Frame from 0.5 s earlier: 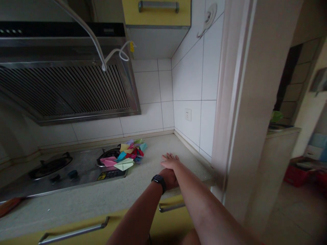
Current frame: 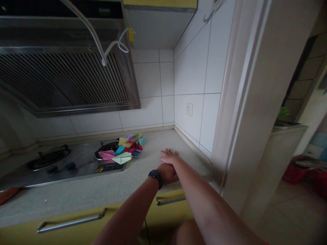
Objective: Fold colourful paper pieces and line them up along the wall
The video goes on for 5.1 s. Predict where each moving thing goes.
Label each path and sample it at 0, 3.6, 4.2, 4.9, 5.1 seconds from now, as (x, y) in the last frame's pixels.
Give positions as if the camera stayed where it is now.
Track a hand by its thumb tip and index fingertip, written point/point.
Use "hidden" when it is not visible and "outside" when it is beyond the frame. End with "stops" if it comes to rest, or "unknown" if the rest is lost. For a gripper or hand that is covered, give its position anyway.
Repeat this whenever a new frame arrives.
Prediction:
left hand: (181, 175)/(184, 167) (154, 169)/(159, 171) (163, 151)/(167, 151) stops
right hand: (161, 158)/(162, 151) (166, 148)/(162, 147) (166, 145)/(164, 144) (162, 143)/(161, 144) (161, 143)/(160, 145)

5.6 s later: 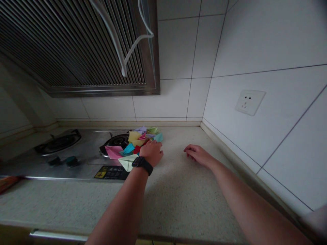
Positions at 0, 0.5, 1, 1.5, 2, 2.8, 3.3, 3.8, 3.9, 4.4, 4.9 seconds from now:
red folded paper boat: (155, 147) (155, 148) (159, 151) (166, 153) (169, 155) (178, 154) (181, 154) (179, 153) (180, 153) (184, 152) (184, 154)
left hand: (162, 151)/(162, 147) (157, 149)/(157, 141) (161, 152)/(160, 150) (170, 156)/(170, 153) (170, 160)/(169, 153) (177, 157)/(180, 155) (179, 157)/(182, 154) (180, 157)/(180, 147) (179, 157)/(179, 146) (180, 155)/(179, 151) (183, 157)/(182, 158)
right hand: (187, 151)/(184, 152) (186, 151)/(185, 153) (186, 151)/(184, 154) (186, 152)/(184, 153) (185, 152)/(183, 151) (181, 156)/(180, 153) (183, 157)/(184, 155) (183, 157)/(183, 154) (183, 157)/(182, 154) (186, 152)/(185, 153) (186, 154)/(184, 157)

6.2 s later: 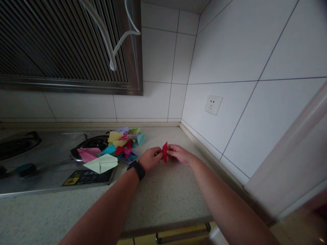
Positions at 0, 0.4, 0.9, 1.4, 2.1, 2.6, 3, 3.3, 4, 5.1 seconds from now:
red folded paper boat: (165, 152) (165, 151) (165, 150) (166, 151) (168, 153) (160, 149) (161, 145) (160, 146) (160, 146) (192, 141)
left hand: (163, 154)/(164, 157) (166, 154)/(166, 161) (167, 152)/(168, 158) (164, 152)/(165, 158) (159, 144)/(163, 152) (157, 143)/(157, 144) (156, 143)/(156, 143) (155, 143)/(155, 143) (155, 143)/(155, 142) (163, 156)/(163, 152)
right hand: (166, 152)/(165, 152) (164, 148)/(163, 153) (165, 144)/(164, 151) (164, 145)/(164, 152) (166, 146)/(165, 153) (165, 152)/(166, 155) (169, 147)/(168, 148) (169, 148)/(168, 148) (169, 150)/(169, 151) (192, 142)/(197, 145)

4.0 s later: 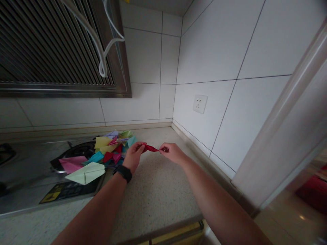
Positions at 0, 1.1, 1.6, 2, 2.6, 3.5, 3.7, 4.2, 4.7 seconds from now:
red folded paper boat: (151, 148) (182, 141) stops
left hand: (145, 145)/(145, 144) (154, 158)/(154, 154) (155, 161)/(156, 160) (155, 162)/(156, 161) stops
right hand: (160, 152)/(160, 152) (183, 142)/(188, 143) (187, 142)/(190, 143) (184, 141)/(189, 144) (185, 147)/(186, 145) (182, 148)/(184, 146) (181, 148)/(184, 146) (181, 147)/(185, 146) (180, 145)/(185, 146)

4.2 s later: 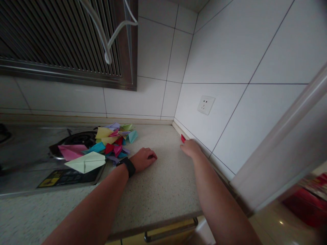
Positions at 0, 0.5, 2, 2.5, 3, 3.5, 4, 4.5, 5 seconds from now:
lavender folded paper boat: (125, 151) (125, 151) (125, 151) (125, 151) (127, 151) (147, 142) (155, 148) stops
left hand: (155, 159)/(157, 159) (156, 159)/(157, 160) (154, 157)/(155, 157) (124, 144)/(131, 143) (124, 151)/(128, 148) (148, 144)/(148, 140) (155, 147)/(152, 146) (154, 148)/(153, 147) (154, 150)/(154, 147)
right hand: (182, 145)/(185, 145) (181, 143)/(185, 145) (159, 152)/(161, 154) (160, 152)/(160, 154) (160, 153)/(160, 154) (160, 153)/(159, 154) (158, 149)/(157, 151) (157, 149)/(158, 147) (159, 148)/(159, 147)

